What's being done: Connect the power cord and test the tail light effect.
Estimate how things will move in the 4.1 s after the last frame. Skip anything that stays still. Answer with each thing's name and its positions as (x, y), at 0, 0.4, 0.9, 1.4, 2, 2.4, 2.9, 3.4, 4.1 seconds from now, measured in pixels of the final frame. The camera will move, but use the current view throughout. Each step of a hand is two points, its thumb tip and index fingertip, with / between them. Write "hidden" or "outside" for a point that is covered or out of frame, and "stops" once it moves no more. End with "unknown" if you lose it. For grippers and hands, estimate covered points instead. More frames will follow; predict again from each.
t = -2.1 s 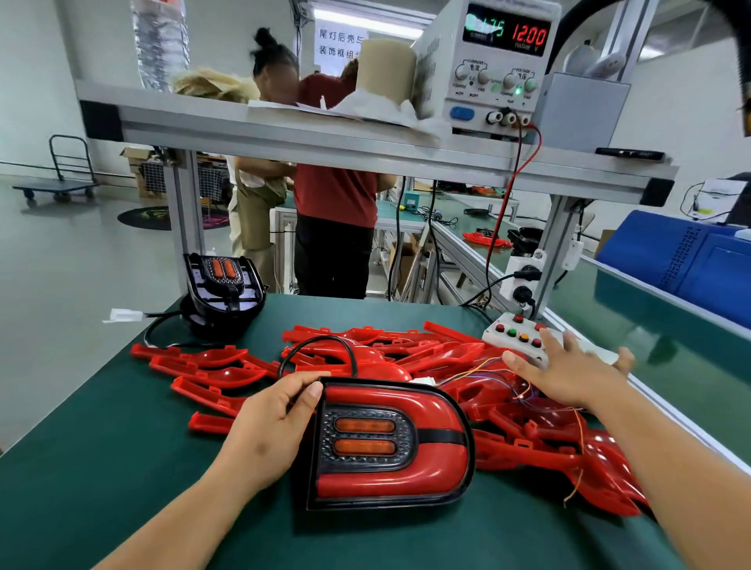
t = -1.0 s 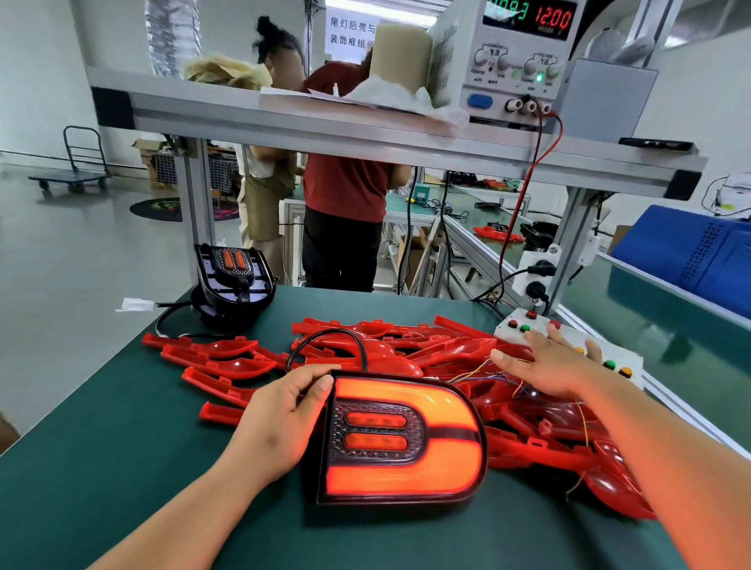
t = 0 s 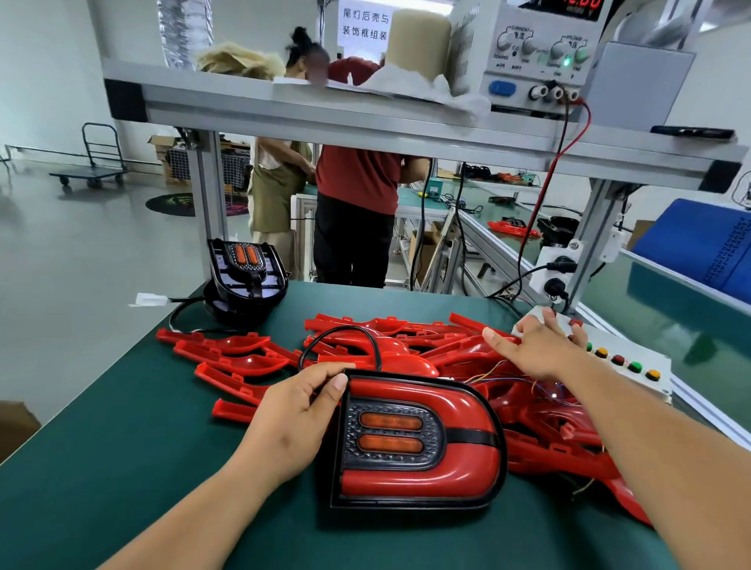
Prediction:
colored test wires with white connector: (486, 376) (486, 376) (486, 376) (486, 376) (486, 376) (486, 376) (486, 376) (486, 376) (478, 357)
left hand: (342, 374)/(359, 366) (340, 375)/(361, 362) (338, 374)/(358, 363) (342, 375)/(359, 366) (343, 375)/(360, 366) (343, 375)/(360, 366) (342, 375)/(363, 367) (343, 374)/(364, 369) (368, 324)/(383, 321)
right hand: (483, 330)/(515, 326) (484, 332)/(515, 329) (483, 336)/(516, 330) (486, 341)/(524, 328) (482, 344)/(516, 319) (479, 342)/(512, 325) (476, 344)/(515, 319) (476, 342)/(511, 324) (453, 363)/(454, 365)

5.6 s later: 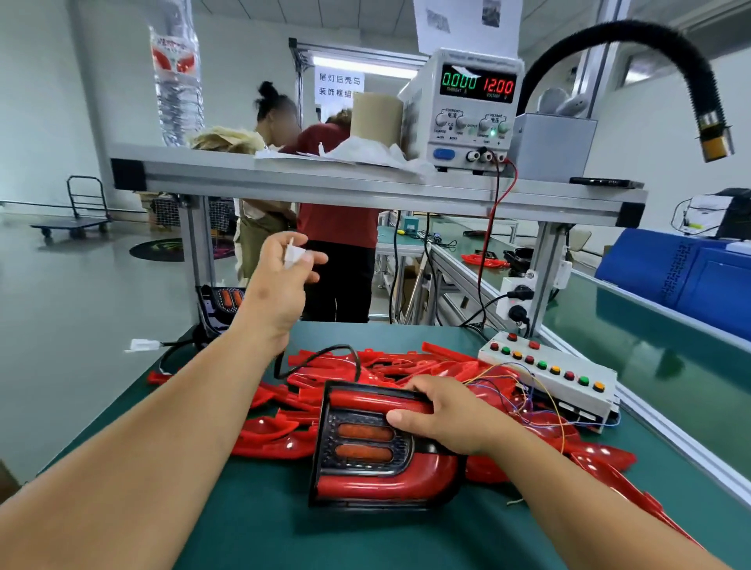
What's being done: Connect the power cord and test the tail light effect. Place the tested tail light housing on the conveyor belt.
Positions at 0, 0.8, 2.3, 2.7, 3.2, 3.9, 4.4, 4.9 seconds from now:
assembled red tail light with cord: (385, 447) (343, 331) (353, 346) (382, 337) (699, 325) outside (733, 304) outside
left hand: (302, 254)/(305, 238) (316, 321)/(286, 311) (326, 323)/(328, 329) (347, 300)/(339, 316) (610, 312)/(601, 317) (704, 327)/(708, 301) (674, 310)/(683, 310) (702, 316)/(714, 299)
right hand: (387, 413)/(393, 401) (395, 318)/(375, 347) (411, 342)/(401, 312) (431, 328)/(391, 333) (725, 333)/(674, 329) outside/(729, 340) outside/(729, 326) outside

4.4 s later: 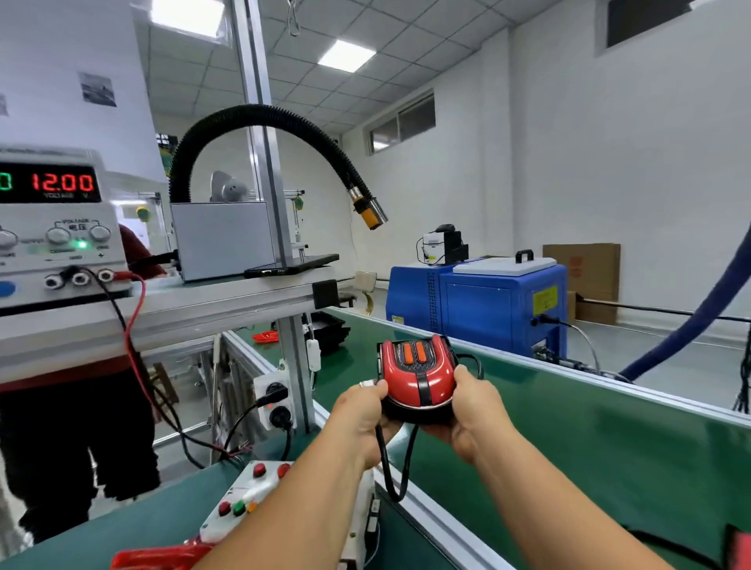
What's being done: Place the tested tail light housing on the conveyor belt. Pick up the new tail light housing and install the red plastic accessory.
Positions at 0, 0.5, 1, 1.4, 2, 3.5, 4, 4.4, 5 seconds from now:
assembled red tail light with cord: (417, 377) (443, 359) (691, 473) outside outside outside hidden hidden hidden
left hand: (388, 386)/(397, 382) (404, 392)/(407, 371) (581, 451)/(593, 440) (667, 527)/(684, 527) outside/(700, 559) outside/(510, 554) outside outside outside
right hand: (450, 368)/(440, 378) (488, 372)/(480, 363) (744, 498)/(715, 483) outside outside outside outside outside outside

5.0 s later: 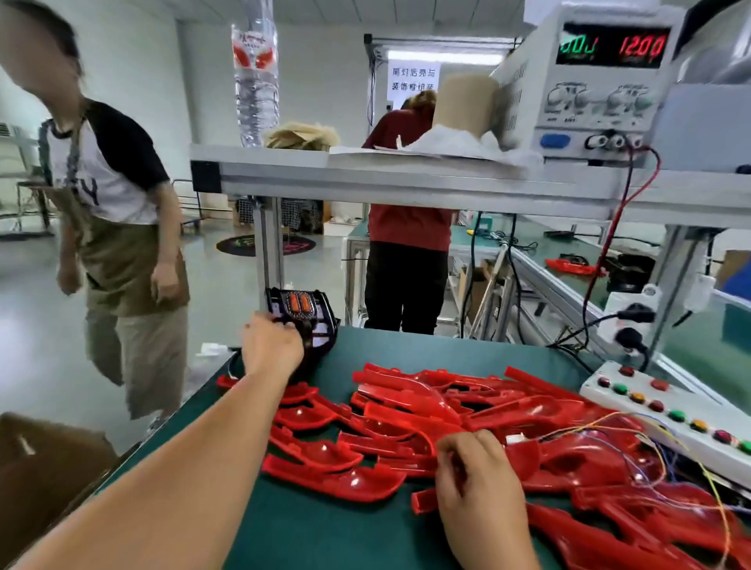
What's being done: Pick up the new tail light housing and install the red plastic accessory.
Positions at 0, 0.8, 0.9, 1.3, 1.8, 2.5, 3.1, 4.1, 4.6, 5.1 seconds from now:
black tail light housing with LED board: (303, 317) (291, 296) (299, 300) (407, 344) (456, 407) (355, 366) (357, 376) (431, 438) (426, 438) (426, 447)
curved red plastic accessory: (427, 501) (427, 501) (427, 501) (427, 501) (427, 501) (427, 501) (567, 475) (468, 413) (468, 405) (457, 425)
left hand: (286, 324)/(271, 321) (293, 339)/(298, 331) (310, 346)/(310, 332) (428, 415)/(419, 384) (376, 391)/(399, 424) (295, 336)/(358, 356) (300, 343)/(357, 363) (368, 376)/(411, 396) (364, 374)/(407, 396) (390, 393)/(413, 394)
right hand: (439, 460)/(433, 458) (439, 441)/(436, 434) (442, 438)/(441, 424) (480, 412)/(458, 387) (551, 391)/(521, 395) (537, 435)/(522, 432) (532, 452)/(538, 452) (531, 396)/(528, 441) (534, 406)/(519, 445) (505, 410)/(518, 456)

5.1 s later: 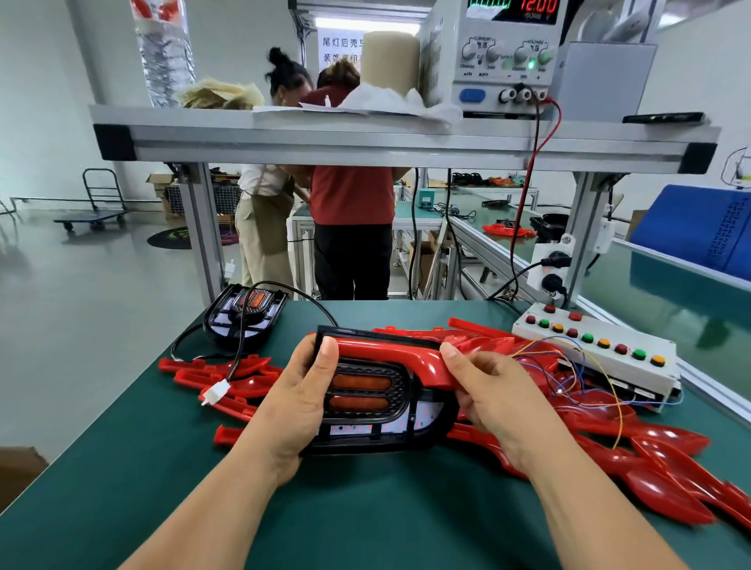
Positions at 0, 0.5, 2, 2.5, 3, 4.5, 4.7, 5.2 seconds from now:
black tail light housing with LED board: (378, 393) (385, 392) (384, 392) (383, 392) (382, 397) (381, 402) (378, 399) (401, 401)
curved red plastic accessory: (397, 355) (412, 349) (403, 347) (406, 345) (398, 351) stops
left hand: (335, 338)/(360, 343) (330, 337)/(363, 346) (327, 336)/(352, 344) (323, 331)/(352, 344) (325, 332)/(360, 357) (317, 330)/(367, 358) (316, 326)/(361, 354) (334, 340)/(375, 363)
right hand: (442, 342)/(457, 382) (461, 340)/(471, 354) (433, 366)/(418, 358) (434, 357)/(426, 350) (424, 363)/(406, 362) (427, 375)/(411, 358) (424, 375)/(412, 356) (452, 371)/(434, 359)

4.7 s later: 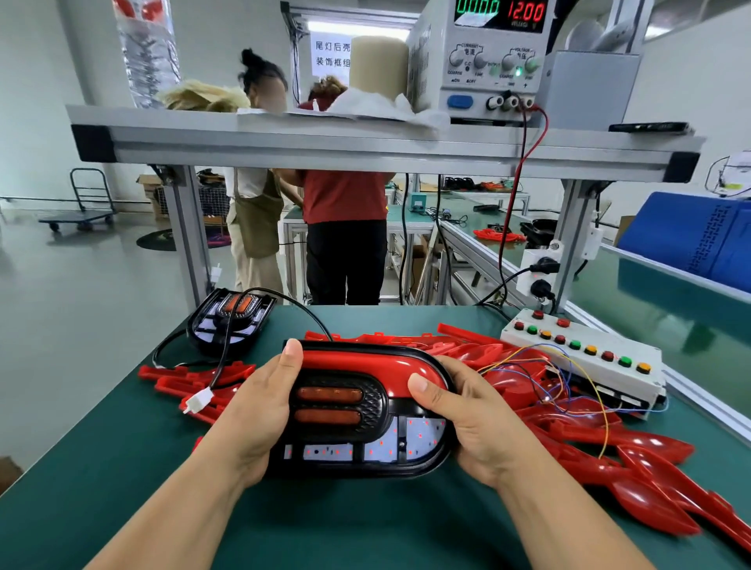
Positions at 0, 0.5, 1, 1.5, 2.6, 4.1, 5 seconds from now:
black tail light housing with LED board: (361, 409) (386, 411) (416, 374) (406, 378) (434, 344) (338, 342) (383, 365)
curved red plastic accessory: (372, 364) (394, 366) (426, 336) (417, 339) (454, 313) (342, 301) (394, 331)
curved red plastic accessory: hidden hidden hidden hidden hidden (480, 408) (395, 405)
left hand: (299, 334)/(345, 362) (318, 348)/(361, 371) (239, 395)/(247, 383) (258, 373)/(264, 383) (312, 392)/(333, 339) (285, 337)/(320, 349) (328, 348)/(357, 359)
right hand: (409, 385)/(398, 364) (437, 380)/(419, 367) (467, 351)/(438, 353) (459, 355)/(434, 356) (493, 335)/(469, 333) (511, 391)/(525, 419) (454, 334)/(453, 376)

